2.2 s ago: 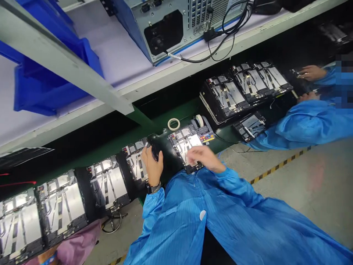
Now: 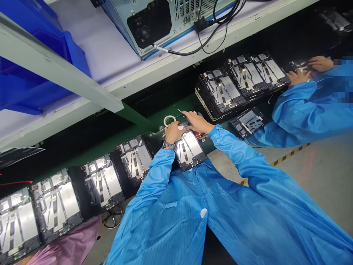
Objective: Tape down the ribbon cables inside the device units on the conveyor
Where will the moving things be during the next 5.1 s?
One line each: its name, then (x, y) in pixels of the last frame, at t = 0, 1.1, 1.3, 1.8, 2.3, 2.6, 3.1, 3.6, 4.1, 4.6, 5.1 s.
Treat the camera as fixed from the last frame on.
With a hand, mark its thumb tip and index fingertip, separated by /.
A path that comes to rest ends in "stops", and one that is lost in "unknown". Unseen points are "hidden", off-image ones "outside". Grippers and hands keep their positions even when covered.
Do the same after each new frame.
thin metal tweezers: (183, 113) (180, 117) (180, 117) (179, 119) (179, 120) (179, 120) (191, 114) (183, 119) (174, 123) (165, 128) hidden
left hand: (186, 129)/(180, 123) (186, 129)/(180, 124) (186, 129)/(180, 124) (186, 129)/(179, 124) (186, 129)/(179, 123) (186, 129)/(179, 124) (186, 129)/(180, 124) (169, 123)/(167, 119) (170, 140)/(165, 133) stops
right hand: (188, 127)/(181, 112) (189, 128)/(180, 118) (189, 128)/(179, 119) (187, 130)/(179, 118) (187, 131)/(178, 117) (187, 131)/(178, 116) (188, 126)/(192, 112) (181, 137)/(179, 124) (173, 135)/(163, 128) (173, 136)/(165, 129) (173, 144)/(171, 140)

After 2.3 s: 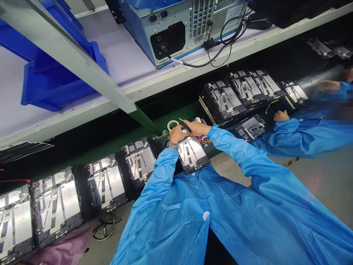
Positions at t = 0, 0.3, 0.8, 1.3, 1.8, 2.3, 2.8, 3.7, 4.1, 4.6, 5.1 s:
thin metal tweezers: (185, 124) (185, 124) (196, 119) (188, 123) (180, 127) (171, 131) hidden hidden hidden hidden hidden
left hand: (191, 133)/(184, 127) (191, 133)/(184, 128) (191, 132)/(184, 128) (175, 126)/(173, 123) (175, 142)/(170, 136) (175, 141)/(170, 135) (174, 142)/(170, 134) (175, 142)/(175, 138) (175, 142)/(175, 138) (175, 141)/(175, 139) (180, 147)/(169, 139)
right hand: (191, 134)/(183, 121) (191, 134)/(183, 120) (193, 130)/(197, 117) (186, 140)/(185, 128) (178, 138)/(169, 131) (179, 138)/(171, 132) (179, 146)/(176, 143) (179, 140)/(176, 141) (182, 144)/(178, 145) (184, 143)/(177, 142) (201, 149)/(199, 143)

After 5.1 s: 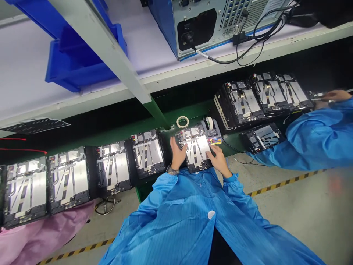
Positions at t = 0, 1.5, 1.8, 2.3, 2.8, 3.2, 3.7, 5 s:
black device unit with silver plate and ribbon cables: (196, 149) (147, 154) stops
thin metal tweezers: hidden hidden (222, 147) (216, 150) (214, 149) (217, 137) hidden (196, 113)
small strip of white tape: hidden hidden hidden (216, 146) (220, 147) (224, 130) (213, 118) (196, 129)
left hand: (188, 144)/(178, 135) (163, 157)/(157, 141) (184, 147)/(182, 135) (188, 145)/(186, 135) (198, 136)/(193, 128) (199, 130)/(194, 122) (200, 128)/(196, 120) (197, 130)/(194, 124)
right hand: (209, 150)/(208, 143) (185, 154)/(183, 154) (221, 143)/(221, 145) (215, 146)/(216, 148) (215, 148)/(219, 149) (217, 136)/(223, 132) (209, 124)/(214, 119) (200, 128)/(197, 111)

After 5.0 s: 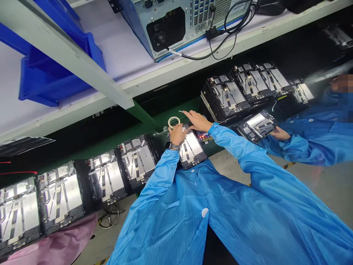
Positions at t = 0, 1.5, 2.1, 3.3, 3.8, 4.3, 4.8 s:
thin metal tweezers: (184, 113) (182, 120) (188, 109) (186, 122) (185, 121) (186, 117) (186, 117)
right hand: (190, 127)/(184, 111) (189, 131)/(179, 119) (190, 126)/(186, 110) (193, 129)/(183, 123) (192, 129)/(184, 121) (192, 127)/(186, 118) (192, 128)/(186, 118)

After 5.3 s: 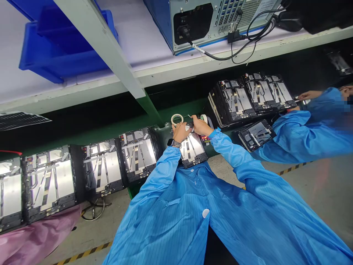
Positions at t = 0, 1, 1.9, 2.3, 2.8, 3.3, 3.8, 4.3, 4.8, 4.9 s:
thin metal tweezers: (191, 117) (197, 116) (177, 127) (176, 127) (172, 128) (177, 126) hidden hidden hidden hidden
left hand: (191, 128)/(188, 123) (192, 130)/(188, 124) (170, 141)/(167, 132) (177, 139)/(173, 135) (176, 136)/(173, 135) (176, 135)/(174, 135) (176, 136)/(170, 130) (176, 137)/(175, 132) stops
right hand: (196, 128)/(191, 118) (194, 129)/(196, 116) (181, 138)/(175, 127) (181, 135)/(174, 128) (179, 132)/(168, 129) (180, 134)/(175, 127) (180, 139)/(177, 137) (181, 136)/(177, 136) (182, 134)/(178, 136) (184, 134)/(179, 136)

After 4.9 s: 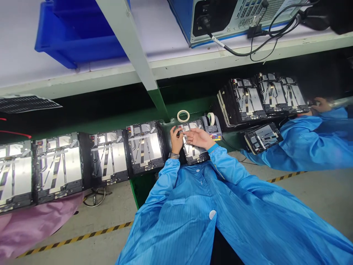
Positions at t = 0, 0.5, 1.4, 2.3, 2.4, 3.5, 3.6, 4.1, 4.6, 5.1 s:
black device unit with silver plate and ribbon cables: (195, 143) (195, 143) (196, 142) (112, 160) (107, 162) (110, 157) stops
left hand: (182, 133)/(183, 130) (182, 132)/(183, 129) (184, 135)/(175, 126) (101, 162)/(92, 157) (96, 163)/(87, 159) (142, 160)/(123, 148) (155, 157)/(142, 144) (189, 146)/(187, 136) (190, 145)/(189, 137) (206, 131)/(199, 121)
right hand: (190, 130)/(186, 133) (191, 134)/(184, 130) (206, 138)/(205, 133) (125, 174)/(131, 148) (118, 176)/(126, 150) (213, 142)/(214, 143) (212, 142)/(213, 143) (213, 142)/(214, 143) (213, 143)/(216, 145) (211, 141)/(216, 145)

